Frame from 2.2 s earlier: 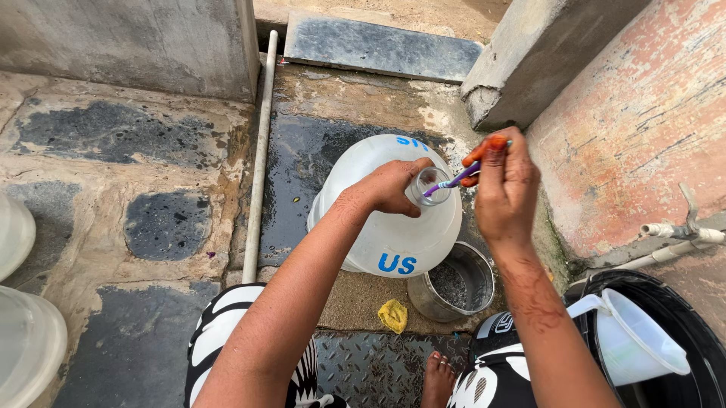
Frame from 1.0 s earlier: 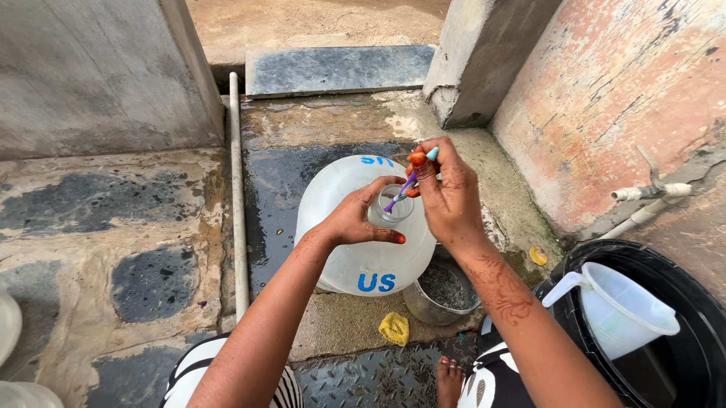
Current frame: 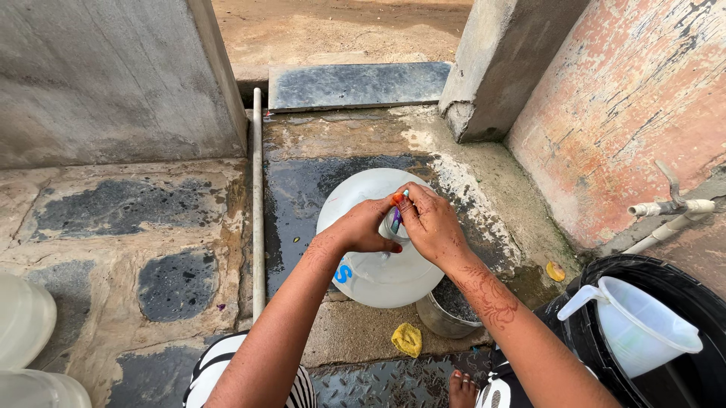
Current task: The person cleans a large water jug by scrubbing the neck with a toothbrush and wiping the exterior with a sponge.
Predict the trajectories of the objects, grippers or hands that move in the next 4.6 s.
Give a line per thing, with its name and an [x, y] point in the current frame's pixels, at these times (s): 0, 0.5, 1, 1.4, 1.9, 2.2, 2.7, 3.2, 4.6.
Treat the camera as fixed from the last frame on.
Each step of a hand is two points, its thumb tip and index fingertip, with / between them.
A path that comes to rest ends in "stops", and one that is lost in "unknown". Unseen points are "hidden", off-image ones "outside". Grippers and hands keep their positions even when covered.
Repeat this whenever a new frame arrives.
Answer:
purple toothbrush: [396, 221] [398, 212] [409, 206] [395, 220] [397, 222] [396, 212] [394, 212] [395, 205] [414, 204]
left hand: [397, 253]/[410, 191] [401, 251]/[404, 200] [400, 250]/[406, 204] [401, 249]/[406, 196] [404, 254]/[408, 208] [398, 249]/[403, 200] [399, 244]/[403, 196] [399, 245]/[403, 200] [401, 248]/[407, 201]
right hand: [404, 200]/[402, 198] [412, 184]/[406, 186] [426, 176]/[421, 184] [404, 199]/[401, 201] [409, 197]/[402, 201] [407, 191]/[401, 195] [404, 191]/[400, 194] [407, 183]/[402, 188] [436, 172]/[429, 187]

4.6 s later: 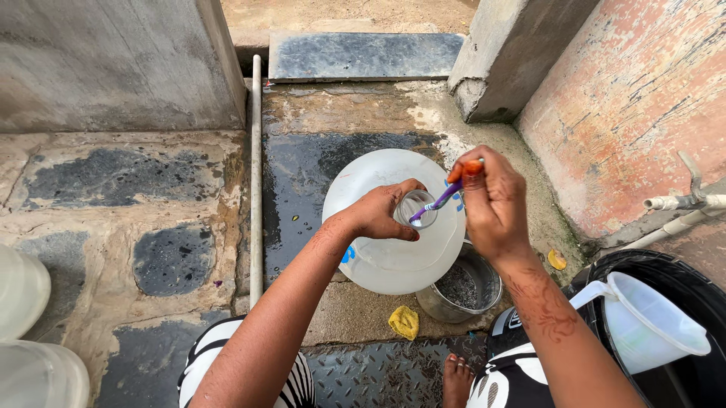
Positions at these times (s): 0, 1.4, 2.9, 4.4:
large translucent water jug with blue US lettering: [394, 221] [395, 222] [395, 220] [377, 226]
purple toothbrush: [440, 201] [430, 209] [422, 205] [436, 206]
left hand: [415, 242]/[424, 191] [418, 240]/[425, 191] [424, 225]/[411, 178] [413, 240]/[423, 197]
right hand: [469, 167]/[458, 183] [439, 188]/[437, 199] [437, 189]/[431, 189] [458, 191]/[443, 197]

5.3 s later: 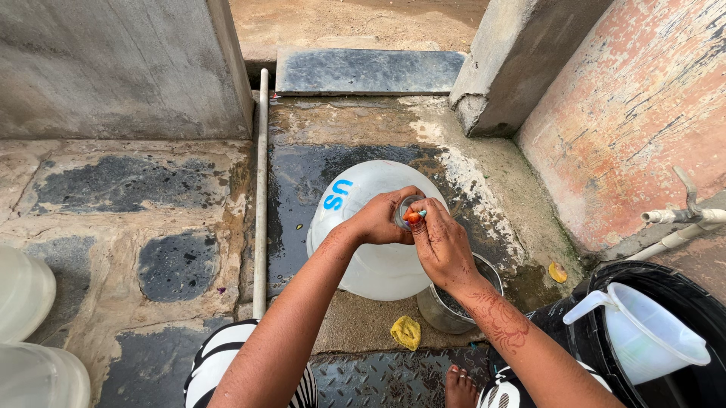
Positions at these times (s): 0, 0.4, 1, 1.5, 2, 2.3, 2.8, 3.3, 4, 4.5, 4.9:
large translucent water jug with blue US lettering: [380, 230] [382, 230] [388, 233] [393, 238] [391, 237] [394, 230] [394, 235] [398, 231] [399, 228] stops
purple toothbrush: [417, 215] [440, 209] [450, 217] [442, 221] [428, 222] [447, 214] [437, 213] [450, 216] [454, 217] [429, 213] [426, 212]
left hand: [416, 243]/[425, 200] [414, 242]/[424, 204] [420, 250]/[432, 212] [423, 258]/[436, 219] [425, 258]/[436, 217] [436, 248]/[428, 194] [418, 256]/[442, 191] [418, 249]/[429, 204] [415, 245]/[426, 202] stops
right hand: [413, 218]/[413, 212] [470, 191]/[454, 199] [487, 191]/[465, 208] [463, 192]/[449, 213] [434, 193]/[431, 210] [465, 185]/[452, 202] [453, 187]/[439, 200] [479, 193]/[463, 203] [477, 195]/[465, 207] [431, 212]/[431, 205] [427, 213]/[426, 207]

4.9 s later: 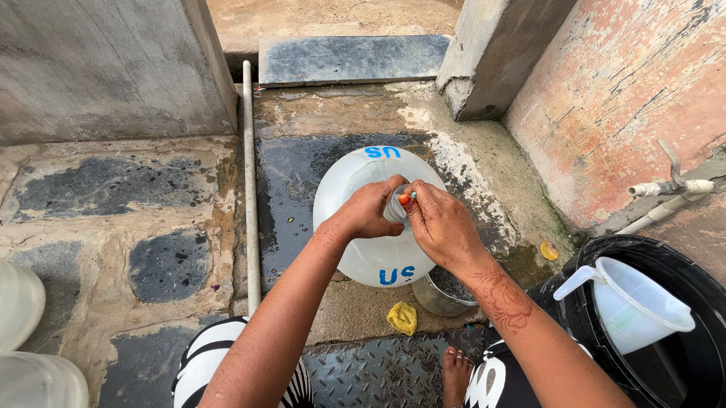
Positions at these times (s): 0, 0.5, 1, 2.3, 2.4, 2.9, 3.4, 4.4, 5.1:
purple toothbrush: [410, 201] [427, 202] [428, 209] [414, 216] [412, 218] [415, 215] [415, 206] [414, 207] [415, 213]
left hand: [399, 234]/[407, 189] [402, 237]/[412, 193] [403, 239]/[415, 195] [386, 239]/[412, 202] [386, 238]/[412, 204] [386, 243]/[421, 196] [385, 238]/[417, 201] [388, 242]/[414, 195] [393, 241]/[411, 203]
right hand: [410, 202]/[409, 196] [439, 183]/[431, 188] [437, 183]/[431, 197] [419, 215]/[413, 200] [419, 212]/[414, 196] [425, 182]/[420, 195] [433, 181]/[420, 192] [429, 176]/[422, 191] [416, 193]/[420, 192]

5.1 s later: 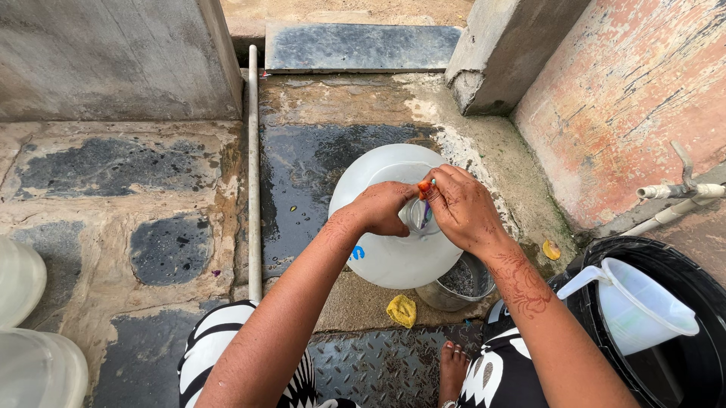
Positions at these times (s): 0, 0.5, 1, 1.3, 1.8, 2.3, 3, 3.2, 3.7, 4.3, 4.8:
purple toothbrush: [427, 209] [424, 208] [437, 199] [425, 202] [424, 204] [428, 201] [421, 196] [436, 190] [425, 201] [425, 205] [419, 200]
left hand: [401, 236]/[420, 198] [402, 236]/[427, 190] [401, 233]/[429, 192] [398, 228]/[428, 185] [399, 225]/[423, 180] [397, 221]/[425, 182] [416, 226]/[432, 175] [404, 234]/[433, 188] [401, 229]/[428, 185] [402, 230]/[424, 187] [406, 224]/[421, 177]
right hand: [429, 189]/[432, 188] [430, 177]/[428, 189] [451, 165]/[445, 185] [436, 173]/[431, 182] [435, 180]/[432, 181] [437, 180]/[433, 185] [427, 174]/[427, 179] [454, 161]/[446, 175] [431, 172]/[431, 183] [436, 183]/[434, 182] [426, 177]/[425, 178]

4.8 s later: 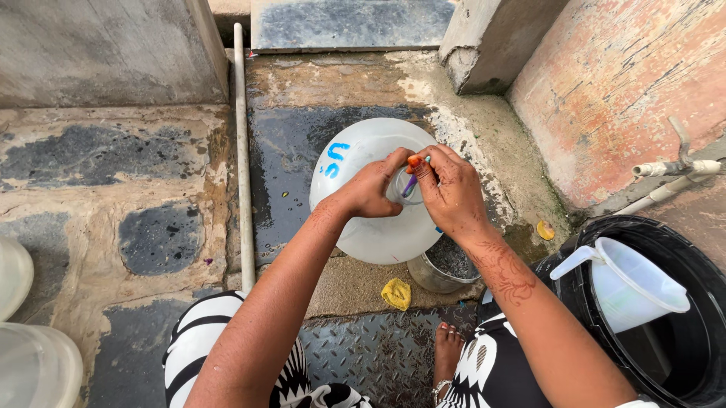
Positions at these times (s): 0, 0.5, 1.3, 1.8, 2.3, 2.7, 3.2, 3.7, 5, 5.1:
large translucent water jug with blue US lettering: [380, 192] [384, 184] [379, 189] [376, 188] [381, 187] [382, 186] [382, 186] [374, 191] [361, 194] [364, 195]
purple toothbrush: [410, 185] [412, 172] [414, 174] [416, 176] [418, 178] [415, 180] [413, 178] [404, 178] [411, 172] [422, 174]
left hand: [398, 209]/[413, 160] [416, 201]/[396, 144] [391, 208]/[413, 157] [392, 207]/[411, 159] [403, 209]/[411, 148] [385, 208]/[403, 146] [411, 199]/[404, 149] [394, 211]/[406, 154] [384, 201]/[399, 160] [384, 200]/[398, 161]
right hand: [417, 160]/[416, 162] [426, 154]/[419, 157] [431, 147]/[422, 156] [432, 148]/[428, 151] [423, 151]/[422, 160] [421, 159]/[421, 165] [422, 156]/[419, 160] [417, 157]/[408, 163] [419, 144]/[418, 160] [445, 140]/[436, 157]

